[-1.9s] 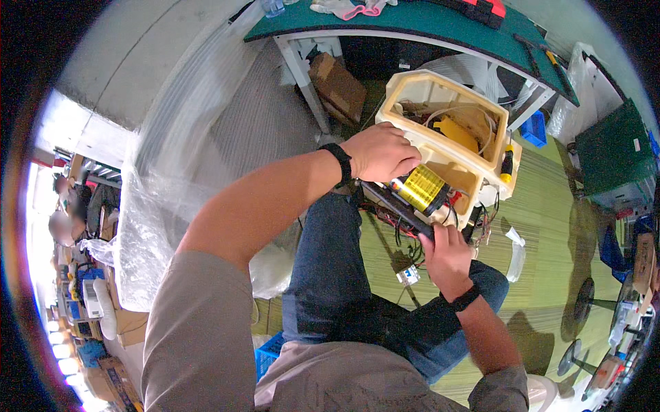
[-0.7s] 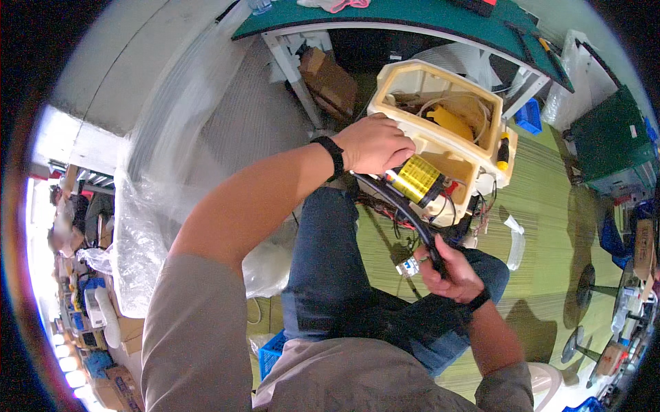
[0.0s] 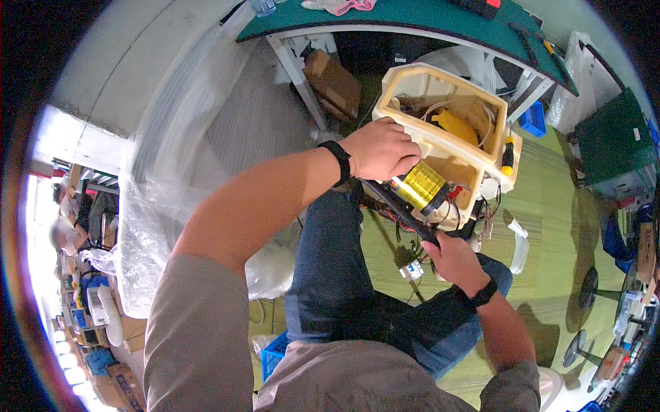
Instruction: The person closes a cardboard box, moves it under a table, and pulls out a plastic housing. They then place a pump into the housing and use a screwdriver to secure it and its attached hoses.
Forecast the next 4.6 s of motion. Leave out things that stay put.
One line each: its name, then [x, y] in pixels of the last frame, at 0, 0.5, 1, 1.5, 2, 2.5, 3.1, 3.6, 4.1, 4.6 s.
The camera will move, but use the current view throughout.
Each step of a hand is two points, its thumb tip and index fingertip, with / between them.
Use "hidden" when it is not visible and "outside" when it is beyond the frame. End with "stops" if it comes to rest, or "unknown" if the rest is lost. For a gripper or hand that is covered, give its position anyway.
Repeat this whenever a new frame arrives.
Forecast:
black rubber hose: [415, 224] [421, 229] [400, 229] [421, 220] [402, 230] [421, 225] [411, 230] [405, 226] [417, 220] [413, 225]
right hand: [421, 247]/[434, 248] [434, 253]/[448, 251] [416, 258]/[414, 275] [438, 249]/[451, 242] [425, 254]/[405, 267] [432, 250]/[444, 247] [431, 240]/[402, 241] [412, 232]/[404, 252] [417, 233]/[433, 228] [412, 244]/[424, 238]

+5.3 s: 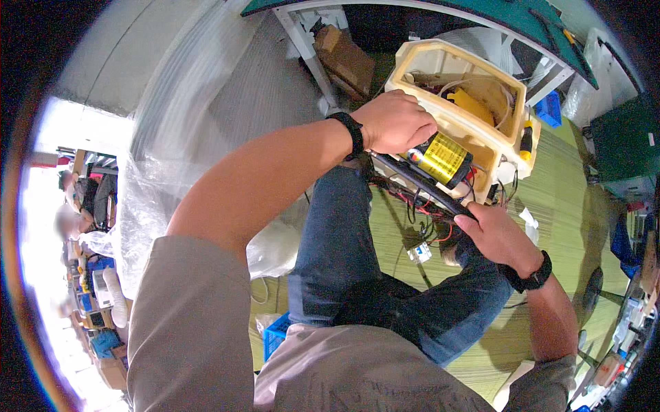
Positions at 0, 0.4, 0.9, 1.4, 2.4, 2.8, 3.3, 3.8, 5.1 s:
black rubber hose: [441, 197] [437, 204] [433, 213] [433, 204] [418, 209] [407, 211] [428, 215] [431, 210] [431, 210]
yellow and black screwdriver: [526, 141] [526, 141] [526, 141] [526, 141] [526, 141] [526, 141] [526, 141] [526, 141] [406, 252]
left hand: [430, 133]/[426, 129] [427, 130]/[426, 127] [423, 131]/[428, 125] [433, 132]/[428, 127] [432, 133]/[427, 129] [432, 134]/[429, 130] [435, 132]/[427, 128] [435, 130]/[427, 125] [444, 135]/[434, 128]
right hand: [456, 220]/[466, 224] [446, 227]/[459, 223] [446, 248]/[453, 243] [453, 241]/[458, 222] [419, 233]/[431, 228] [417, 230]/[412, 254] [443, 232]/[458, 229] [481, 218]/[486, 220] [414, 252]/[407, 252]

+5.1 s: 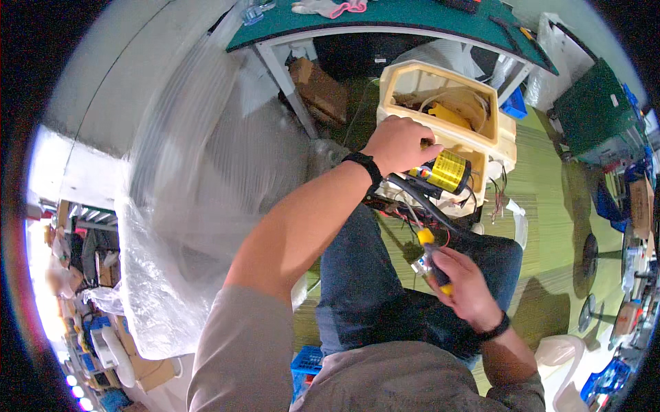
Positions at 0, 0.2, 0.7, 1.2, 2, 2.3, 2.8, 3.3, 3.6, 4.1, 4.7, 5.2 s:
yellow and black screwdriver: [433, 257] [397, 248] [391, 239] [390, 240] [391, 239] [392, 239] [389, 238] [380, 237] [380, 234] [376, 238] [382, 238] [371, 233]
black pump with yellow label: [438, 169] [436, 168] [437, 168] [437, 168] [437, 168] [437, 169] [435, 168] [427, 164] [422, 159] stops
left hand: [439, 149]/[428, 144] [437, 148]/[425, 144] [438, 148]/[425, 144] [436, 148]/[425, 145] [435, 148]/[425, 145] [436, 147]/[425, 144] [436, 149]/[424, 145] [425, 147]/[424, 134] [369, 179]/[364, 175] [380, 225]/[377, 223] [386, 227]/[376, 232] [375, 221]/[381, 227]
right hand: [439, 256]/[430, 259] [401, 241]/[389, 254] [391, 235]/[382, 247] [389, 236]/[382, 250] [389, 236]/[382, 250] [389, 237]/[384, 253] [392, 230]/[373, 245] [380, 236]/[367, 247] [366, 240]/[371, 254] [380, 243]/[372, 259] [372, 249]/[377, 264] [367, 244]/[361, 257]

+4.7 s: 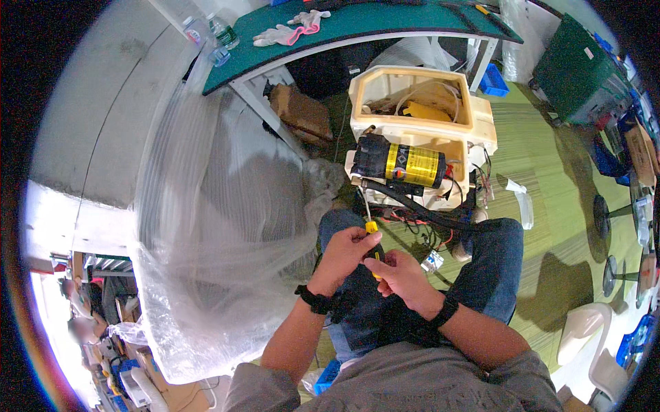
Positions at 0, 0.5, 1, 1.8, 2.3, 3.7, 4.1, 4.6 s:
black rubber hose: [425, 213] [425, 213] [425, 213] [425, 213] [425, 213] [426, 214] [412, 206] [415, 215]
yellow and black screwdriver: [374, 245] [362, 243] [362, 249] [397, 250] [498, 134] [477, 122] stops
left hand: [378, 234]/[371, 240] [366, 230]/[374, 235] [365, 225]/[363, 224] [362, 191]/[368, 195] [360, 192]/[361, 196] [407, 143]/[394, 147] [405, 149]/[396, 147] [399, 148]/[392, 150]
right hand: [368, 257]/[377, 271] [361, 254]/[359, 267] [362, 257]/[359, 266] [398, 263]/[396, 267] [490, 140]/[498, 154] [455, 235]/[452, 216] [418, 220]/[427, 207] [417, 211]/[427, 236]

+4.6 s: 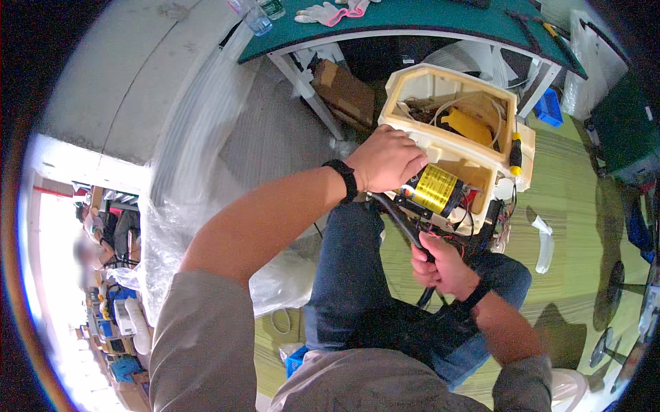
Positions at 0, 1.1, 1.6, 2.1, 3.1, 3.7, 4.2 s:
black rubber hose: [415, 239] [419, 219] [421, 244] [433, 220] [427, 237] [435, 217] [438, 216]
right hand: [421, 233]/[424, 260] [420, 232]/[433, 229] [435, 250]/[414, 258] [442, 239]/[453, 230] [429, 259]/[434, 267] [455, 241]/[472, 233] [452, 239]/[461, 229]

